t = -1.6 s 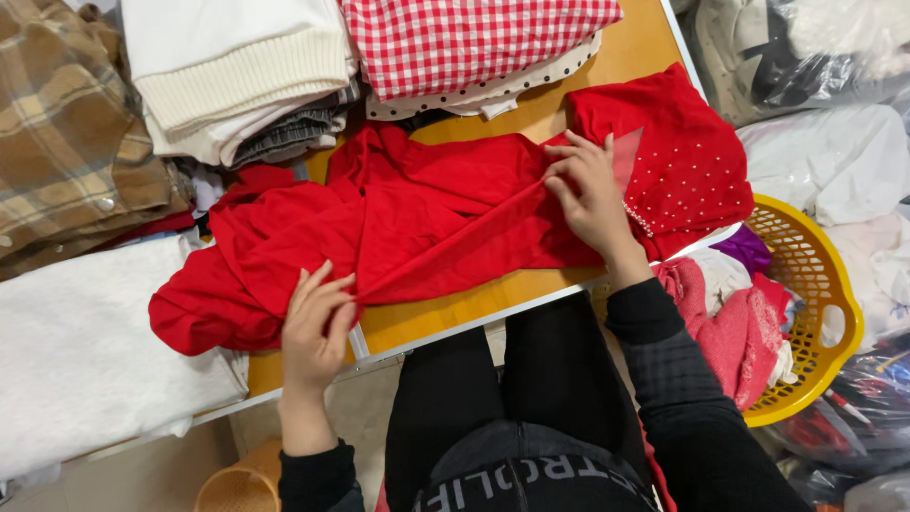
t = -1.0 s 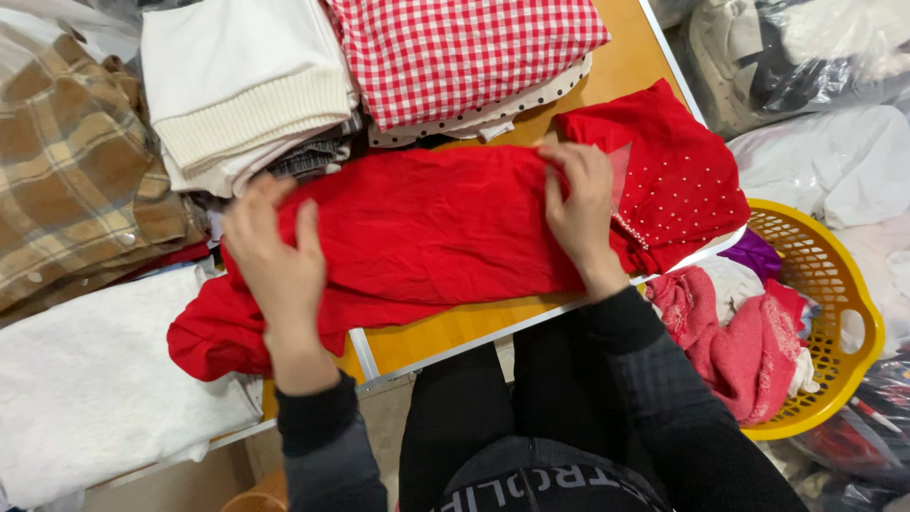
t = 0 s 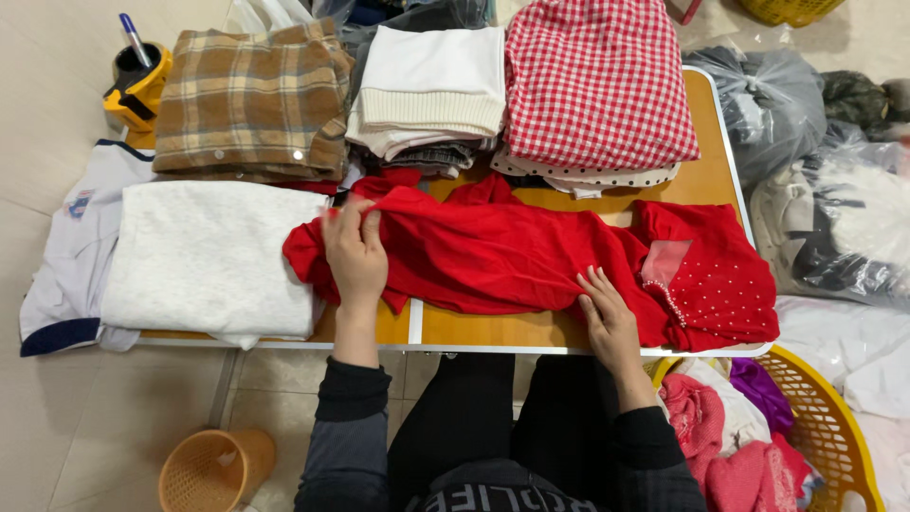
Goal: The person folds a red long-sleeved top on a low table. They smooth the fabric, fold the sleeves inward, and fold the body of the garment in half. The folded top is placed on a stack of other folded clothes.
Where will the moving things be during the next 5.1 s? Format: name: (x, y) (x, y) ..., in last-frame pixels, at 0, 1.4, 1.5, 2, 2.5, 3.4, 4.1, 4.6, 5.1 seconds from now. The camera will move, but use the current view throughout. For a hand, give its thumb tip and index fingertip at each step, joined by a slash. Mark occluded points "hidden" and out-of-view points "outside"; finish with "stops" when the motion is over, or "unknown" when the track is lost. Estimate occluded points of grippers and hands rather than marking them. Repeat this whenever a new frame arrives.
red long-sleeved top with beads: (519, 259) (570, 294) (572, 300) (582, 300) (568, 283) (515, 265) (537, 274) (545, 274) (530, 274)
left hand: (376, 211)/(372, 205) (551, 368)/(555, 349) (525, 318)/(501, 285) (422, 205)/(427, 197) (445, 317)/(397, 292) (381, 236)/(377, 225) (510, 411)/(519, 390) (552, 496)/(540, 490) (532, 318)/(539, 302)
right hand: (578, 296)/(580, 272) (621, 365)/(628, 337) (623, 370)/(631, 338) (694, 366)/(706, 341) (578, 357)/(587, 338) (503, 406)/(498, 328) (528, 464)/(517, 431) (547, 448)/(537, 401) (614, 335)/(603, 316)

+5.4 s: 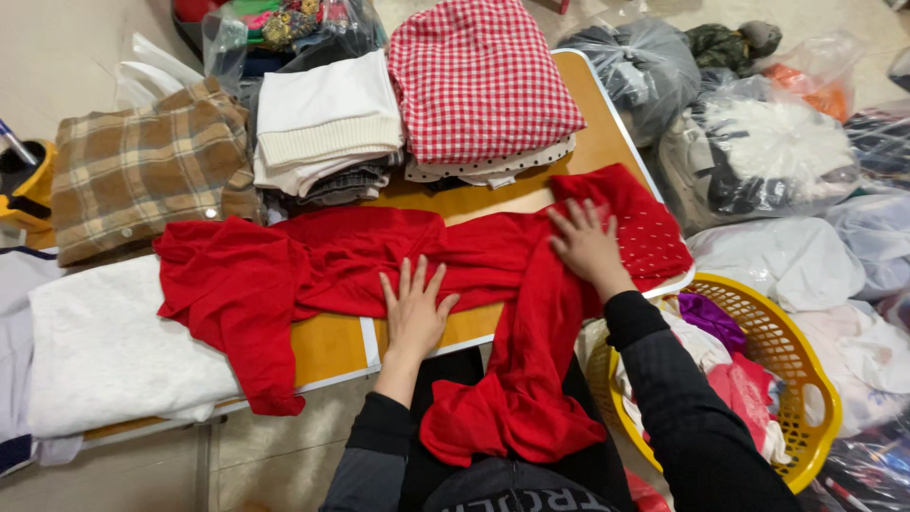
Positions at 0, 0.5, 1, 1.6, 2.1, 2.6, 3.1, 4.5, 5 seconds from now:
red long-sleeved top with beads: (462, 263) (459, 254) (435, 248) (415, 258) (418, 251) (409, 246) (391, 242) (440, 275) (434, 267)
left hand: (456, 296)/(442, 264) (447, 287)/(445, 262) (423, 308)/(410, 284) (411, 320)/(408, 309) (287, 347)/(277, 346) (135, 294)/(73, 295) (323, 309)/(323, 307) (431, 266)/(427, 240) (417, 221)/(404, 191)
right hand: (549, 240)/(550, 208) (513, 219)/(519, 195) (533, 171)/(544, 155) (468, 249)/(468, 223) (481, 283)/(480, 273) (429, 328)/(427, 299) (448, 273)/(448, 269) (458, 333)/(454, 326) (472, 328)/(465, 319)

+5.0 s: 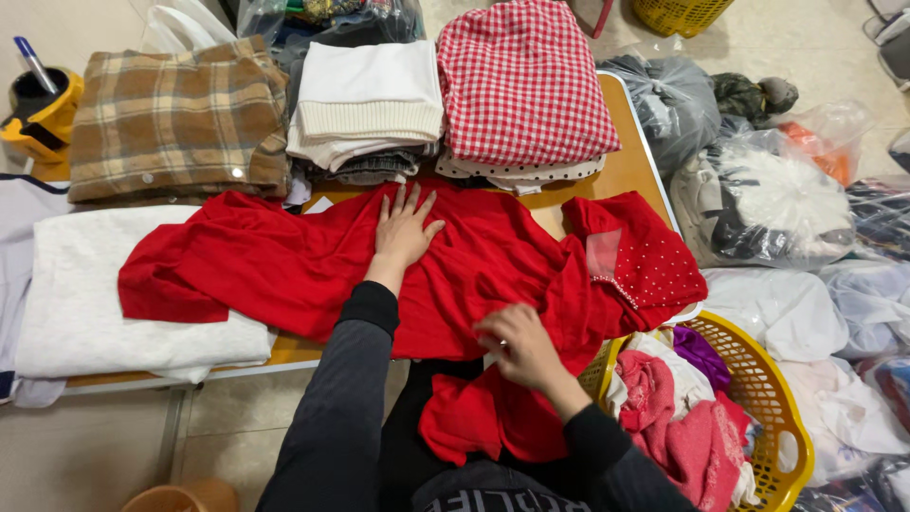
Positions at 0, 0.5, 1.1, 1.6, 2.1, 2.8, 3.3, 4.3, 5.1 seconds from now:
red long-sleeved top with beads: (455, 270) (432, 250) (427, 256) (421, 255) (405, 278) (412, 258) (420, 264) (461, 274) (476, 275)
left hand: (442, 221)/(434, 188) (453, 311)/(443, 272) (494, 333)/(485, 299) (435, 319)/(420, 284) (369, 338)/(359, 315) (381, 231)/(364, 206) (383, 224)/(376, 195) (489, 449)/(493, 424) (386, 288)/(371, 273)
right hand: (487, 339)/(482, 329) (495, 232)/(503, 202) (469, 257)/(485, 220) (440, 274)/(441, 236) (456, 272)/(450, 236) (424, 237)/(434, 202) (426, 245)/(432, 208) (612, 256)/(619, 232) (624, 247)/(638, 228)

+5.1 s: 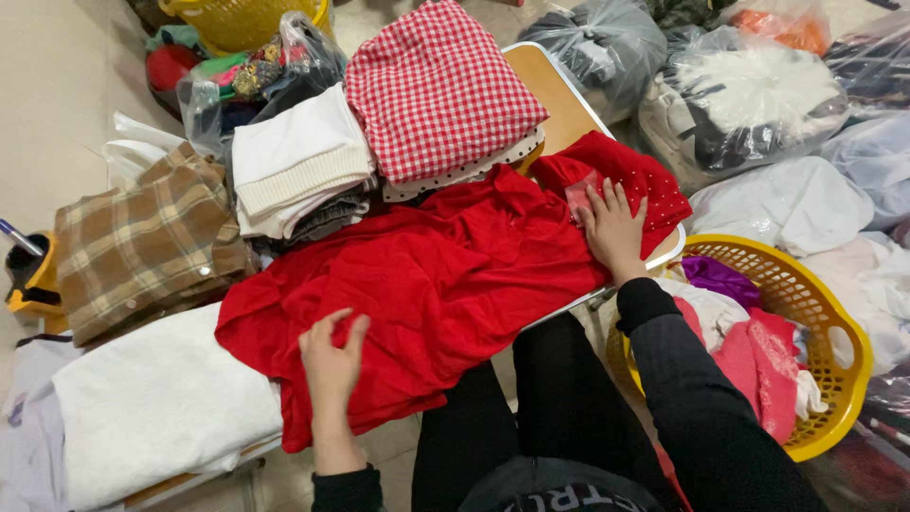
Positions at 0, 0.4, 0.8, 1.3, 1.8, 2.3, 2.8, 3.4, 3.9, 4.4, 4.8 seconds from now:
red long-sleeved top with beads: (448, 284) (441, 287) (440, 281) (429, 271) (425, 270) (435, 262) (441, 244) (430, 285) (431, 288) (440, 278) (440, 267)
left hand: (364, 325)/(347, 316) (359, 336)/(351, 336) (340, 304)/(327, 307) (237, 319)/(198, 309) (413, 346)/(410, 341) (442, 345)/(399, 306) (316, 300)/(314, 277) (358, 317)/(356, 284) (423, 297)/(390, 276) (433, 294)/(418, 273) (447, 306)/(444, 293)
right hand: (583, 211)/(591, 188) (558, 216)/(553, 190) (539, 197)/(543, 193) (509, 165)/(514, 142) (547, 267)/(552, 236) (572, 234)/(599, 192) (573, 233)/(579, 228) (606, 229)/(622, 220) (607, 244)/(634, 215) (556, 221)/(562, 190) (572, 209)/(577, 179)

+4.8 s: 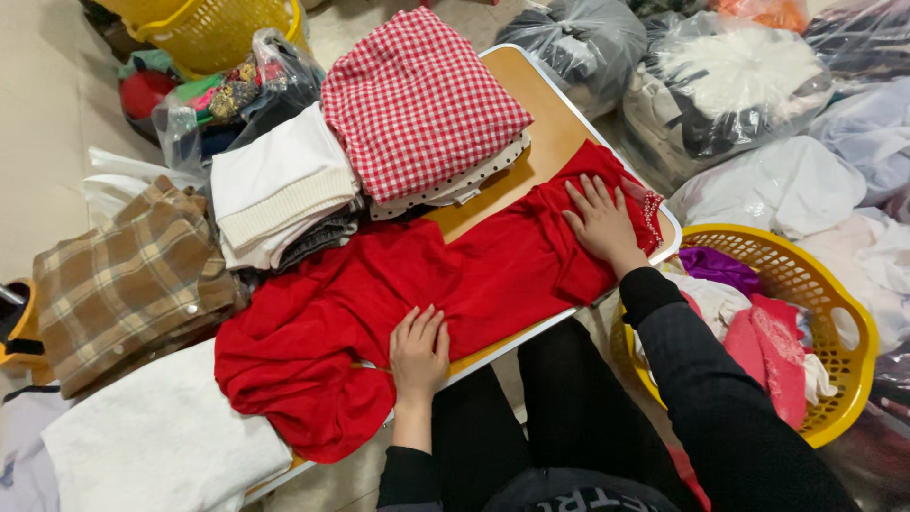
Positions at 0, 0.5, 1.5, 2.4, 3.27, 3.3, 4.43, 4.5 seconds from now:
right hand: (565, 215)/(569, 184) (567, 304)/(574, 239) (610, 262)/(613, 220) (661, 276)/(667, 263) (620, 237)/(636, 232) (615, 233)/(633, 229) (642, 213)/(651, 207) (653, 208)/(665, 201)

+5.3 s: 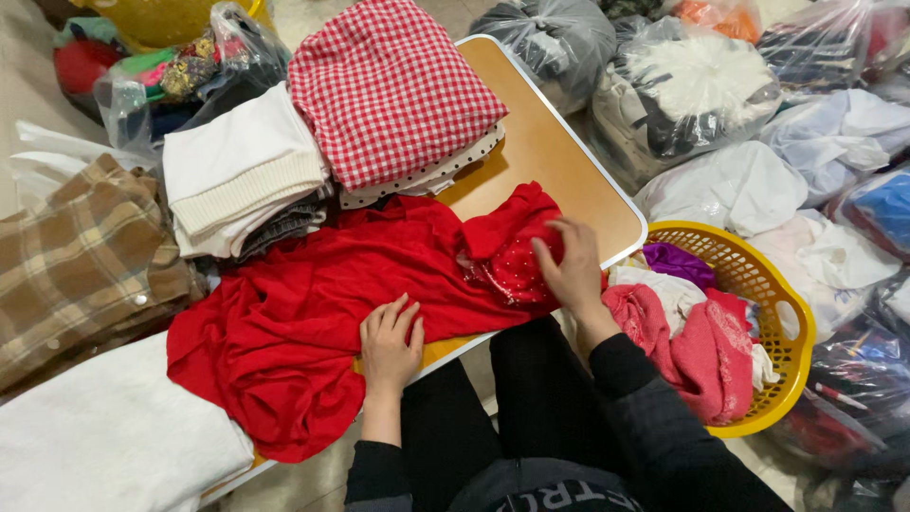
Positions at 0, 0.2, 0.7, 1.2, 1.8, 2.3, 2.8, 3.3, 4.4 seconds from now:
red long-sleeved top with beads: (384, 282) (379, 281) (395, 277) (419, 273) (424, 272) (421, 290) (420, 286) (422, 284) (443, 280)
left hand: (419, 322)/(415, 306) (418, 322)/(414, 307) (407, 322)/(402, 306) (340, 372)/(283, 348) (256, 368)/(238, 348) (325, 343)/(312, 326) (354, 343)/(349, 342) (356, 340)/(350, 340) (369, 375)/(354, 366)
right hand: (532, 241)/(551, 220) (540, 245)/(566, 227) (597, 208)/(622, 186) (519, 251)/(533, 218) (521, 251)/(535, 222) (515, 256)/(529, 224) (514, 249)/(532, 217) (513, 247)/(531, 217) (508, 247)/(523, 217)

